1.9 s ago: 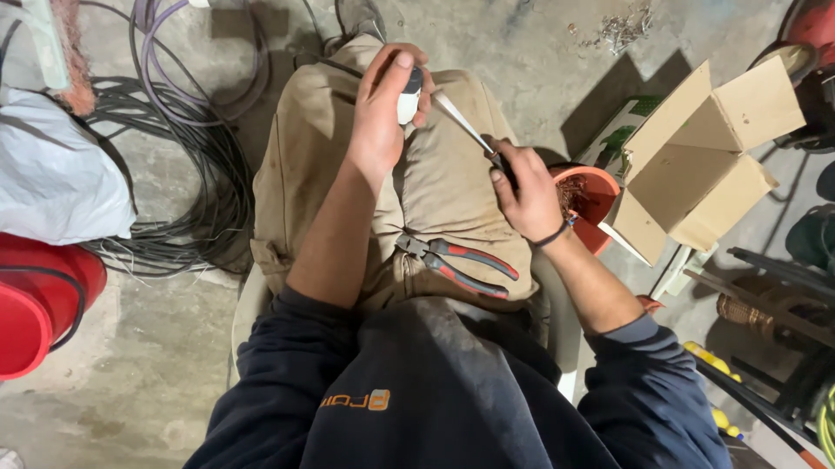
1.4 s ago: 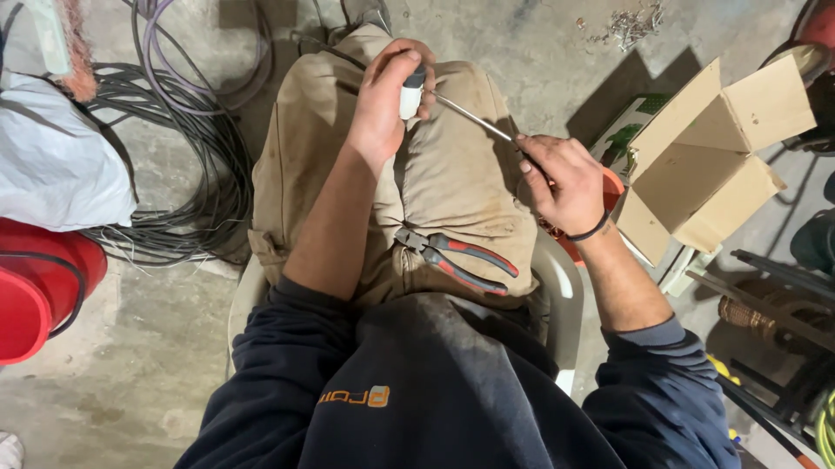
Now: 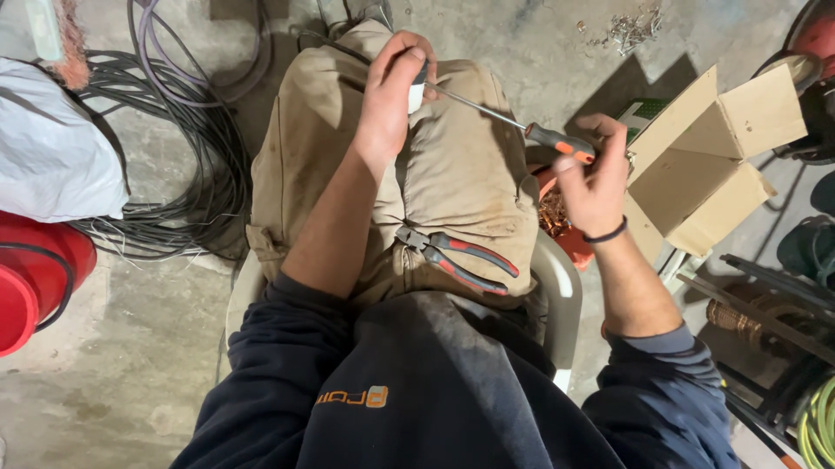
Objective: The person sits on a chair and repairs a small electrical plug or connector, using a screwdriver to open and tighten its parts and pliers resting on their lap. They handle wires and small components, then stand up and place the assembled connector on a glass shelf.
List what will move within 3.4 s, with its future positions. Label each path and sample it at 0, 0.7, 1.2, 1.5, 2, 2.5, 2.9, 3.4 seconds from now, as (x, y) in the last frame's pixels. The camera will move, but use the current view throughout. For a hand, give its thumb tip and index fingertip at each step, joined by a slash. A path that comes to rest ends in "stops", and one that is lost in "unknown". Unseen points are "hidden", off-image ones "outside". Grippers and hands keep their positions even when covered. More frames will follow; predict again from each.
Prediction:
right hand: (569, 149)/(585, 130) (580, 149)/(578, 139) (568, 158)/(587, 131) (582, 138)/(584, 127) (580, 147)/(586, 145) (593, 142)/(588, 154) (589, 138)/(593, 144) (567, 155)/(593, 130)

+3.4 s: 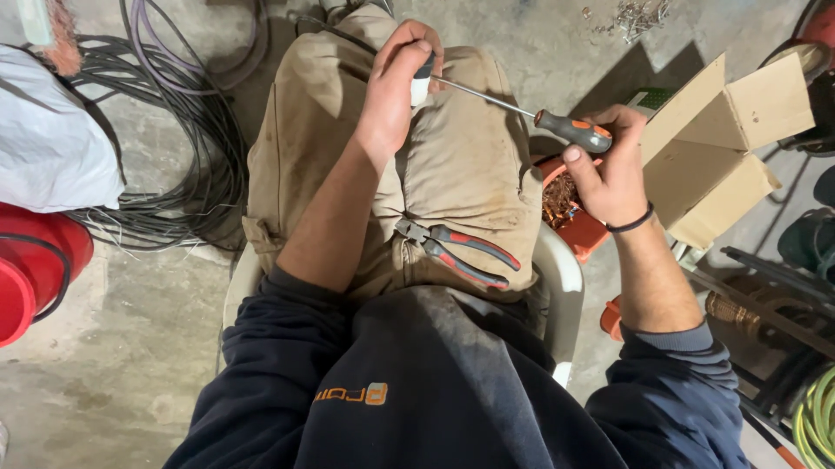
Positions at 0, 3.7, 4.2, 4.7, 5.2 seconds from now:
screwdriver with black and orange handle: (544, 119) (470, 256) (481, 256) (478, 243) (513, 174)
cutting pliers with red and grey handles: (449, 248) (439, 260) (457, 271) (444, 251) (435, 214)
right hand: (573, 147)/(600, 122) (475, 296)/(481, 243) (494, 291)/(484, 258) (464, 283)/(459, 256) (525, 178)/(500, 178)

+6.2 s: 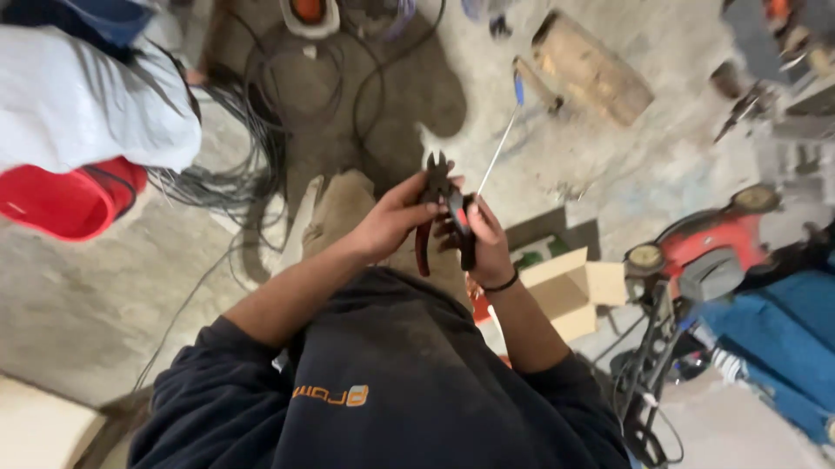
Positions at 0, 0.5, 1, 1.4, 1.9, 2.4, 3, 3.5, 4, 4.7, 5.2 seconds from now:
screwdriver with black and orange handle: (475, 202) (361, 235) (401, 293) (489, 203) outside hidden hidden hidden hidden hidden hidden
cutting pliers with red and grey handles: (438, 208) (363, 260) (377, 343) (403, 354) (388, 300) (342, 309) (351, 288) (401, 262) (419, 310) (450, 325) (535, 347)
left hand: (432, 198)/(450, 170) (374, 248)/(371, 199) (365, 345)/(369, 290) (395, 360)/(384, 309) (374, 296)/(365, 263) (343, 313)/(324, 262) (327, 288)/(313, 279) (385, 286)/(394, 277) (420, 319)/(431, 291) (401, 347)/(396, 320) (215, 341)/(192, 340)
right hand: (475, 207)/(453, 202) (386, 250)/(383, 234) (423, 323)/(409, 282) (493, 231)/(476, 204) outside outside (378, 279)/(364, 262) (404, 274)/(409, 263) (413, 335)/(417, 322) (447, 342)/(442, 317) (534, 362)/(536, 347)

